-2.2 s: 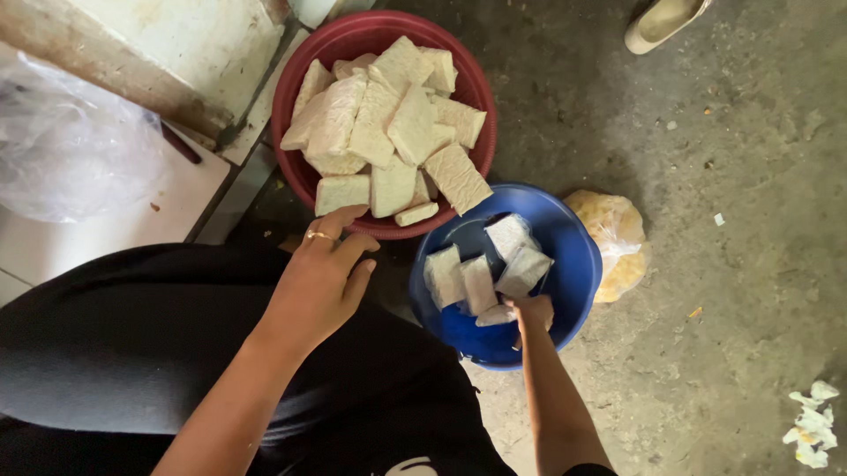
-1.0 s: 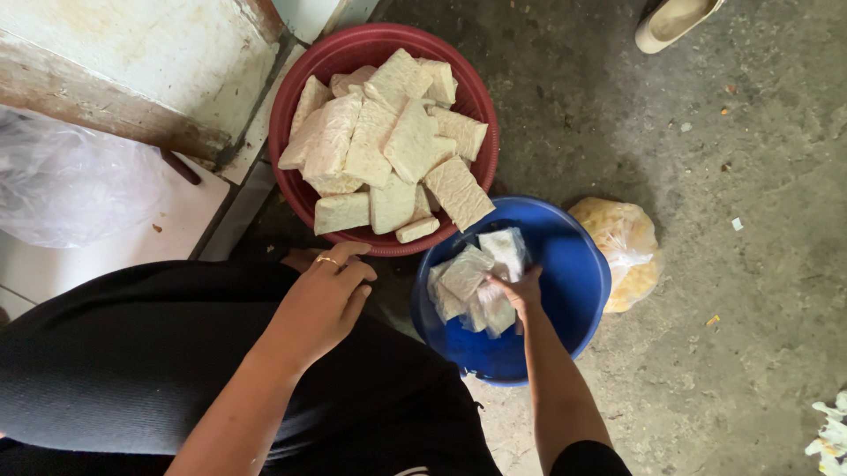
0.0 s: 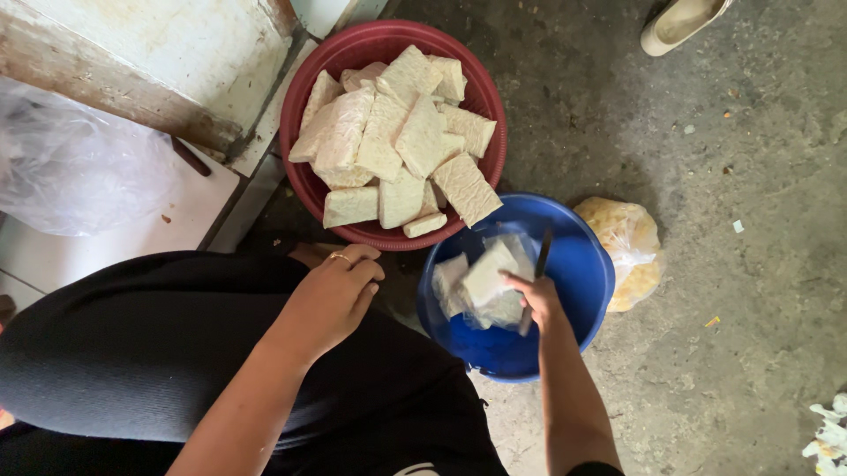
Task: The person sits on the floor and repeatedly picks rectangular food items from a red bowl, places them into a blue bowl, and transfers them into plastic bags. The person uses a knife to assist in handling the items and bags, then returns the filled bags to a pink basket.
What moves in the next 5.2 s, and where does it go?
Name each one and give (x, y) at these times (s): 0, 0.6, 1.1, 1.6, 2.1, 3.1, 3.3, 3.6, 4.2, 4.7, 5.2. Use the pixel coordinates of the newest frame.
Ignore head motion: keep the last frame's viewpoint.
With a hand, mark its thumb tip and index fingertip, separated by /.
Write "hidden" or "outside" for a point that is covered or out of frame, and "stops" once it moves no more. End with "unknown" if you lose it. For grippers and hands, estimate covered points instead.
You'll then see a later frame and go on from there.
knife with dark wooden handle: (536, 280) (520, 339) (476, 325) (473, 320) (465, 317) (495, 249) (367, 226) (173, 216) (163, 181) (134, 177) outside
blue plastic bowl: (516, 287) (516, 287) (496, 302) (479, 303) (479, 303) (479, 303) (479, 303) (479, 303) hidden hidden hidden
bunch of plastic-wrapped tempeh blocks: (486, 282) (476, 296) (446, 287) (445, 286) (442, 281) (415, 230) (249, 243) outside (3, 287) (4, 289) outside
left hand: (377, 286)/(379, 275) (381, 292)/(382, 283) (378, 295)/(380, 286) (383, 295)/(380, 289) (383, 295)/(382, 290) (192, 272)/(179, 260) (91, 322)/(79, 315) (93, 334)/(84, 327) (63, 334)/(48, 328) outside outside
right hand: (501, 275)/(503, 274) (483, 306)/(483, 300) (450, 283)/(447, 284) (457, 277)/(447, 272) (460, 269)/(454, 266) (469, 224)/(444, 190) (307, 194)/(300, 201) (93, 200)/(101, 191) (113, 188)/(129, 175) (76, 173)/(98, 171) outside

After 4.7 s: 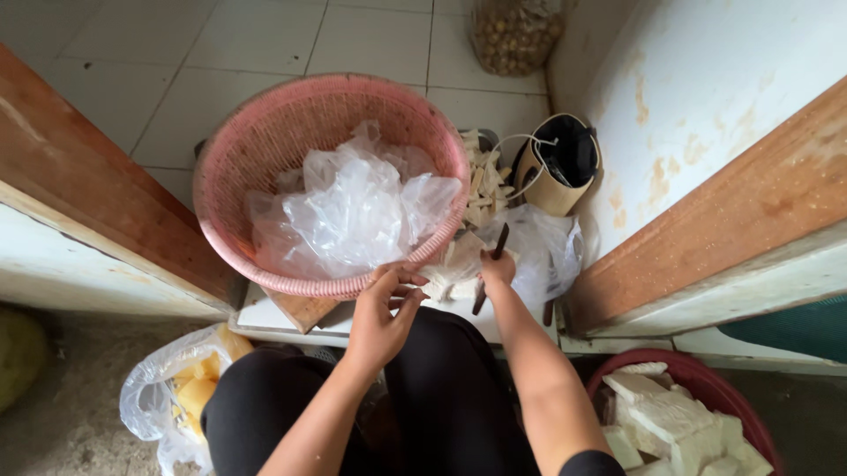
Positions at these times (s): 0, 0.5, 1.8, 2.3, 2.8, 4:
knife with dark wooden handle: (491, 268) (541, 196) (538, 312) (597, 387) (559, 316) (601, 335)
white rectangular tempeh block: hidden hidden (507, 327) (497, 343) (479, 313) (525, 331)
clear plastic wrapper: hidden hidden (507, 327) (497, 343) (479, 313) (529, 325)
left hand: (421, 291)/(422, 280) (467, 277)/(459, 249) (493, 291)/(496, 281) (505, 307)/(507, 299) (463, 271)/(467, 266) (516, 294)/(527, 301)
right hand: (479, 241)/(483, 249) (518, 220)/(523, 219) (565, 353)/(550, 315) (530, 334)/(525, 317) (566, 343)/(555, 324) (563, 311)/(579, 293)

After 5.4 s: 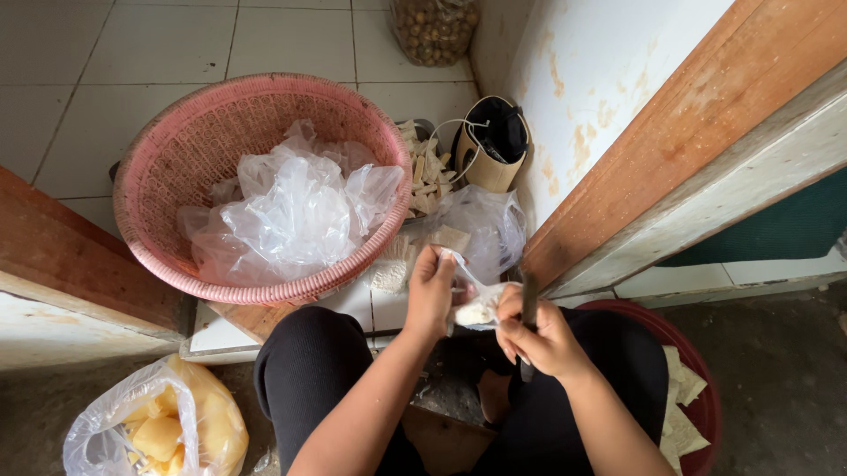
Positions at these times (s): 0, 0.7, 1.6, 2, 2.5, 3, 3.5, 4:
knife with dark wooden handle: (528, 321) (561, 352) (549, 309) (554, 299) (525, 313) (582, 336) (755, 429) (723, 367)
white rectangular tempeh block: (478, 308) (508, 346) (501, 321) (502, 324) (480, 316) (500, 289) (711, 401) hidden
clear plastic wrapper: (476, 294) (511, 343) (493, 332) (494, 333) (477, 305) (435, 265) (417, 263) (314, 172)
left hand: (452, 257)/(455, 260) (514, 324)/(517, 302) (495, 294)/(502, 271) (499, 287)/(511, 286) (459, 270)/(462, 267) (399, 241)/(397, 236) (381, 244)/(387, 223) (294, 177)/(276, 149)
right hand: (511, 321)/(507, 322) (579, 321)/(574, 333) (522, 301)/(524, 303) (530, 281)/(537, 285) (487, 306)/(497, 289) (552, 313)/(563, 315) (728, 417)/(748, 427) (689, 344)/(685, 345)

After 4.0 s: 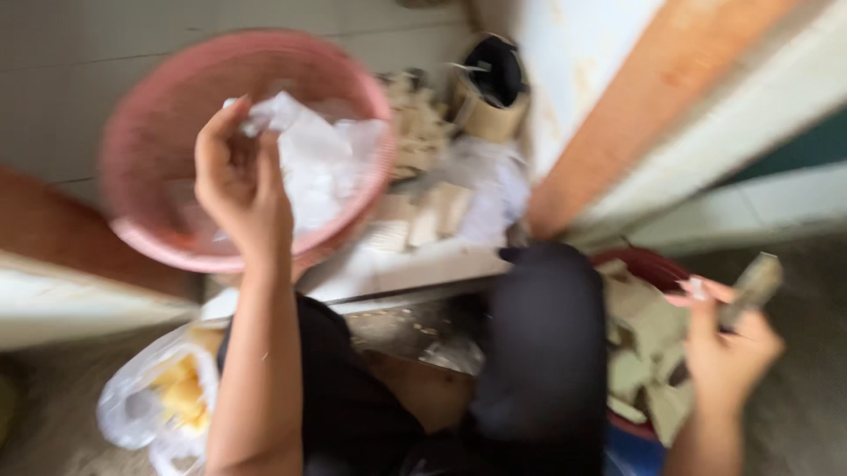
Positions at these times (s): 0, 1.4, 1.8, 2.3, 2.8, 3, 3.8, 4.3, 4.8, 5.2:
knife with dark wooden handle: (735, 311) (564, 244) (543, 250) (551, 257) (562, 248) (608, 251) (684, 364) (753, 440) outside (754, 333)
plastic-wrapped tempeh block: hidden (449, 207) (451, 223) (453, 228) (494, 193) (537, 202) (597, 309) (594, 322) (575, 306) (601, 282)
left hand: (269, 140)/(243, 111) (435, 216)/(431, 208) (447, 229)/(439, 217) (452, 229)/(452, 238) (478, 192)/(473, 194) (518, 196)/(515, 192) (602, 282)/(601, 277) (585, 299)/(605, 297) (582, 262)/(578, 260) (557, 229)/(549, 238)
right hand: (699, 289)/(694, 290) (532, 226)/(529, 224) (513, 233)/(510, 230) (522, 244)/(519, 239) (537, 227)/(544, 212) (600, 233)/(595, 216) (669, 370)/(657, 326) (627, 342)/(644, 341) (729, 406)/(736, 376) (688, 339)/(720, 305)

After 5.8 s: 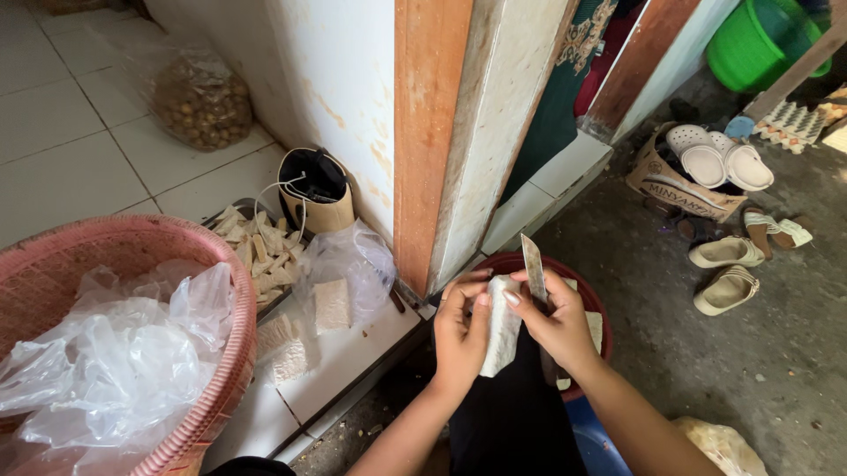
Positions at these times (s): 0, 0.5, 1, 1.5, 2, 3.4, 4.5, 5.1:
knife with dark wooden handle: (540, 297) (545, 308) (546, 323) (565, 314) (559, 318) (561, 353) (549, 377) (576, 370)
plastic-wrapped tempeh block: (500, 325) (504, 339) (497, 326) (501, 350) (506, 350) (528, 371) (500, 380) (519, 403)
left hand: (488, 295)/(488, 288) (499, 305)/(494, 304) (484, 293)/(485, 299) (497, 306)/(501, 313) (499, 307)/(499, 317) (517, 345)/(527, 335) (501, 337)/(509, 327) (494, 350)/(522, 336)
right hand: (508, 298)/(513, 281) (519, 305)/(515, 301) (523, 325)/(519, 326) (547, 308)/(538, 312) (516, 331)/(525, 302) (535, 354)/(542, 347) (533, 383)/(534, 376) (543, 370)/(555, 380)

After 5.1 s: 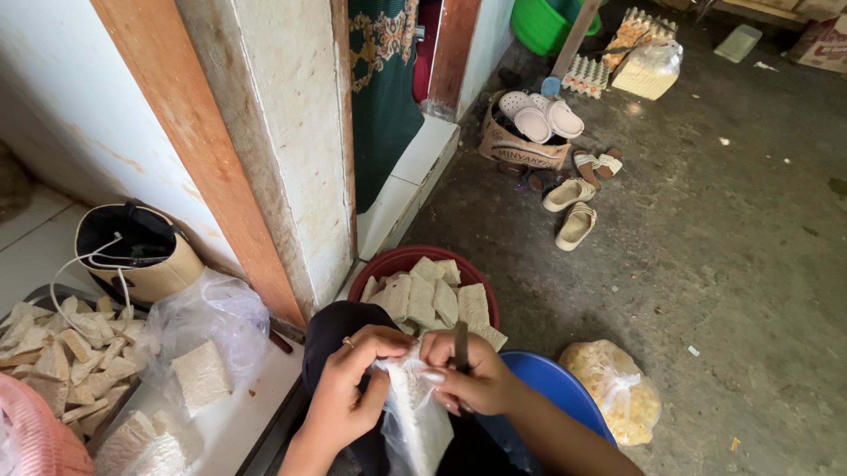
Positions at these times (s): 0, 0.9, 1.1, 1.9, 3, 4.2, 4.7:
knife with dark wooden handle: (462, 360) (480, 351) (486, 346) (485, 344) (469, 311) (461, 310) (456, 316)
plastic-wrapped tempeh block: (417, 416) (421, 394) (427, 406) (423, 399) (421, 340) (418, 348) (407, 381)
left hand: (380, 372)/(400, 350) (394, 346)/(394, 343) (402, 357)/(397, 346) (396, 342)/(416, 324) (417, 350)/(411, 354) (434, 379)/(395, 353) (383, 370)/(394, 324)
right hand: (432, 373)/(446, 377) (454, 363)/(462, 370) (461, 365)/(472, 371) (460, 356)/(474, 364) (446, 300)/(449, 305) (432, 303)/(440, 315) (433, 314)/(438, 319)

